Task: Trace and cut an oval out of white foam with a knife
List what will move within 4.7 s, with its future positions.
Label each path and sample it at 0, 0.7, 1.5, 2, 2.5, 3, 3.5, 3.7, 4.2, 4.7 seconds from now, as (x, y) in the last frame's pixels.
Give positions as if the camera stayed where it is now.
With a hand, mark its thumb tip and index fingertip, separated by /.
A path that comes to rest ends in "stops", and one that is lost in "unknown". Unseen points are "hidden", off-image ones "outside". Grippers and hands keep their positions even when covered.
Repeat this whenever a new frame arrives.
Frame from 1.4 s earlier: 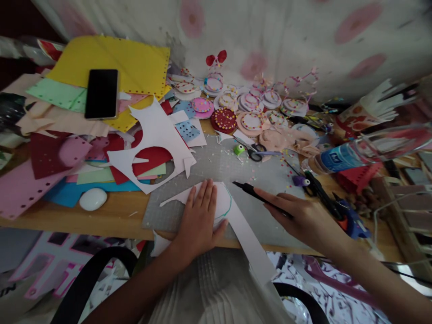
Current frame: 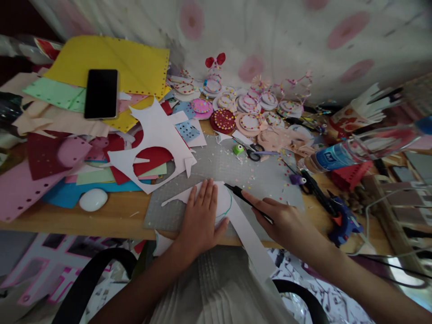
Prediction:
black utility knife: (248, 202) (250, 210) (252, 224) (305, 221) (308, 221) (247, 186) (247, 185) (248, 184) (247, 184) (250, 187)
white foam piece with green traced oval: (220, 204) (220, 204) (220, 204) (219, 203) (220, 193) stops
right hand: (256, 208)/(242, 192) (257, 218)/(243, 199) (255, 233)/(246, 210) (303, 234)/(302, 209) (307, 232)/(306, 206) (253, 192)/(240, 178) (253, 190)/(241, 176) (254, 188)/(241, 176) (254, 188)/(240, 175) (259, 192)/(245, 178)

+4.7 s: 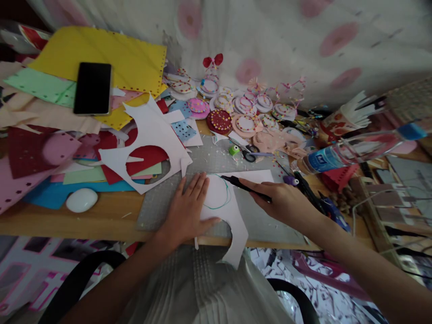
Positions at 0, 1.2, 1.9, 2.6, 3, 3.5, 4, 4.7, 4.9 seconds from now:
black utility knife: (246, 188) (238, 211) (238, 219) (245, 232) (286, 237) (236, 220) (237, 220) (237, 215) (240, 213)
right hand: (254, 192)/(240, 179) (243, 218)/(238, 198) (241, 229)/(238, 206) (247, 243)/(243, 218) (290, 249)/(278, 224) (247, 229)/(230, 211) (247, 226)/(229, 209) (254, 220)/(231, 207) (258, 217)/(233, 206)

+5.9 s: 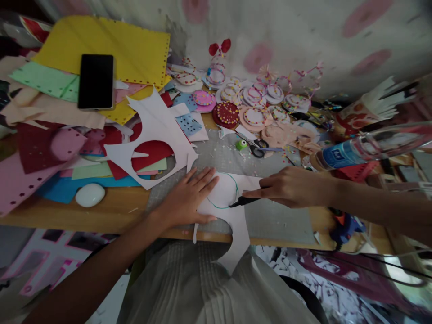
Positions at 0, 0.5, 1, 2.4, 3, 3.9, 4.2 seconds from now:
black utility knife: (247, 200) (249, 196) (282, 185) (251, 169) (266, 170) stops
white foam piece with green traced oval: (223, 191) (223, 191) (222, 191) (229, 204) (221, 263) (225, 265) (202, 248)
left hand: (215, 220)/(218, 179) (214, 219)/(219, 178) (215, 219)/(218, 177) (217, 205)/(203, 214) (200, 246)/(188, 255) (205, 240)/(196, 249) (183, 229)/(171, 242)
right hand: (267, 196)/(241, 195) (265, 188)/(242, 191) (287, 190)/(266, 176) (257, 176)/(248, 159) (228, 250)/(260, 247) (243, 204)/(238, 228) (282, 173)/(280, 195)

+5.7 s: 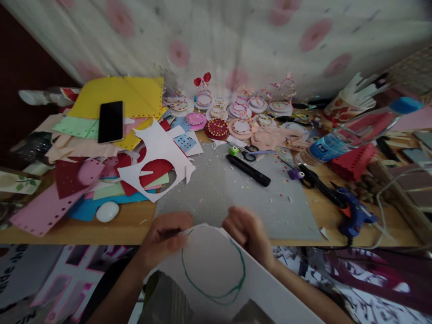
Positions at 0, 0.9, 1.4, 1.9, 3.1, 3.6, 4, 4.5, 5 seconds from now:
white foam piece with green traced oval: (213, 263) (209, 254) (211, 254) (213, 255) (184, 211) (205, 214) (206, 187) (214, 192) (210, 189)
left hand: (190, 237)/(184, 249) (186, 225)/(184, 238) (188, 228)/(186, 239) (191, 229)/(190, 241) (163, 204)/(164, 202) (205, 206)/(203, 200) (208, 182)/(208, 177) (208, 193)/(213, 191) (207, 186)/(208, 183)
right hand: (235, 205)/(243, 231) (228, 228)/(236, 246) (220, 226)/(230, 242) (214, 217)/(226, 235) (267, 173)/(250, 175) (219, 183)/(225, 197) (219, 161)/(228, 176) (223, 163)/(239, 179) (222, 162)/(231, 178)

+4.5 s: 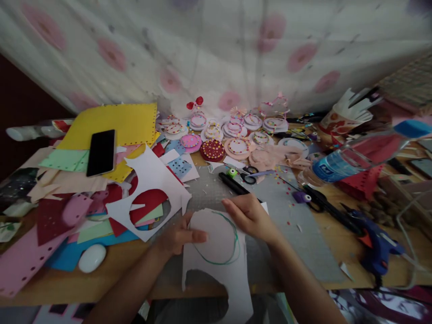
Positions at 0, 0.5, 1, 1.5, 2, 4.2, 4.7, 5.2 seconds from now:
white foam piece with green traced oval: (213, 237) (208, 228) (201, 236) (202, 231) (204, 235) (206, 234) (188, 216) (186, 195)
left hand: (206, 237)/(212, 230) (205, 227)/(207, 217) (198, 232)/(201, 218) (201, 227)/(205, 219) (199, 230)/(206, 223) (198, 229)/(205, 225) (181, 209)/(189, 207) (182, 194)/(188, 186)
right hand: (221, 201)/(240, 218) (220, 197)/(232, 213) (210, 217)/(204, 224) (218, 215)/(220, 225) (222, 214)/(226, 225) (239, 255)/(225, 250) (238, 245)/(230, 236) unknown

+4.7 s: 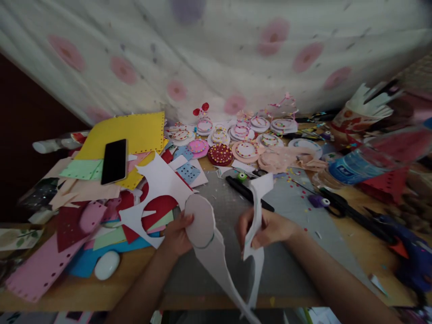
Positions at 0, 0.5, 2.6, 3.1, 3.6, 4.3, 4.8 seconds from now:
white foam piece with green traced oval: (200, 221) (197, 199) hidden hidden (188, 229) (212, 211) (219, 217)
large white foam offcut with straight strip: (255, 234) hidden (246, 319) (269, 255) (273, 228) stops
left hand: (193, 214)/(201, 212) (193, 199)/(198, 190) unknown

